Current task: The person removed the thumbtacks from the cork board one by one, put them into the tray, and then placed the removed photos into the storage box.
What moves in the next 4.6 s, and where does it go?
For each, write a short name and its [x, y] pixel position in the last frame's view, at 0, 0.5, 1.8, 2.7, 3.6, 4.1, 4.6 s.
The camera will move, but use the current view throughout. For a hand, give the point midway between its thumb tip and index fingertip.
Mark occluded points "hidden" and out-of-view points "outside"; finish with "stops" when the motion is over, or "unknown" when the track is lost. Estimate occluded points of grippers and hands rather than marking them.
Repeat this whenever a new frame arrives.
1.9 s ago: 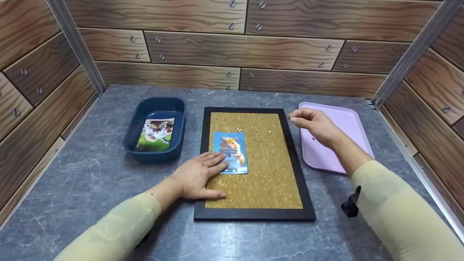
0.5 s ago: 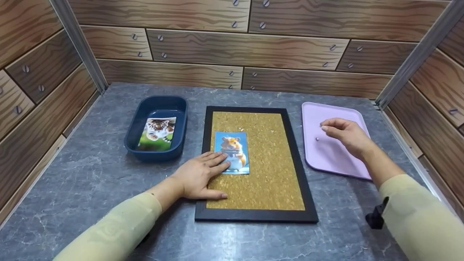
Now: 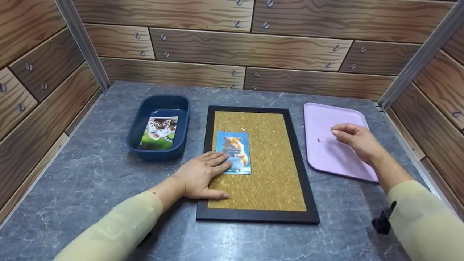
small silver thumbtack: [332, 130] [339, 134] [334, 146] [331, 149] stops
right hand: [335, 136] [341, 138] [336, 148] [335, 147] [339, 134] [329, 124] [309, 120]

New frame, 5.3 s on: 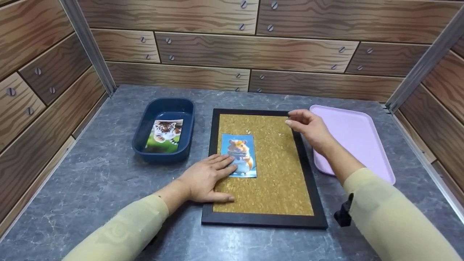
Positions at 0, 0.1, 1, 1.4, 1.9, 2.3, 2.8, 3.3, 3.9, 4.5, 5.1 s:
right hand: [292, 123] [289, 124] [269, 131] [264, 134] [263, 137] [262, 138] [261, 139] [260, 140] [260, 141] [259, 142] [258, 144]

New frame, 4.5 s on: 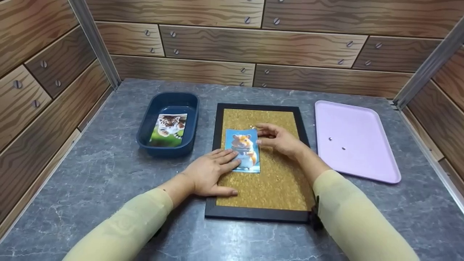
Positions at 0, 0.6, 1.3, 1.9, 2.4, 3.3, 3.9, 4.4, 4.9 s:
right hand: [263, 137] [262, 140] [262, 140] [261, 141] [261, 144] [262, 149] [262, 148] [263, 147] [263, 144]

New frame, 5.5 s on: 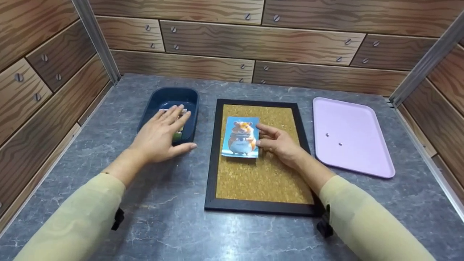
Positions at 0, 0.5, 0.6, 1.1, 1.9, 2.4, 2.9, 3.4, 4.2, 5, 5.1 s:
blue hamster photo: [241, 137] [238, 130] [237, 128] [232, 117] [213, 107] [206, 105] [196, 105] [188, 109] [182, 117] [176, 119] [174, 119]
left hand: [201, 132] [183, 130] [181, 129] [172, 129] [166, 131] unknown
right hand: [262, 137] [260, 132] [259, 129] [254, 118] [236, 109] [229, 107] [220, 107] [211, 111] [205, 117] [198, 119] [197, 119]

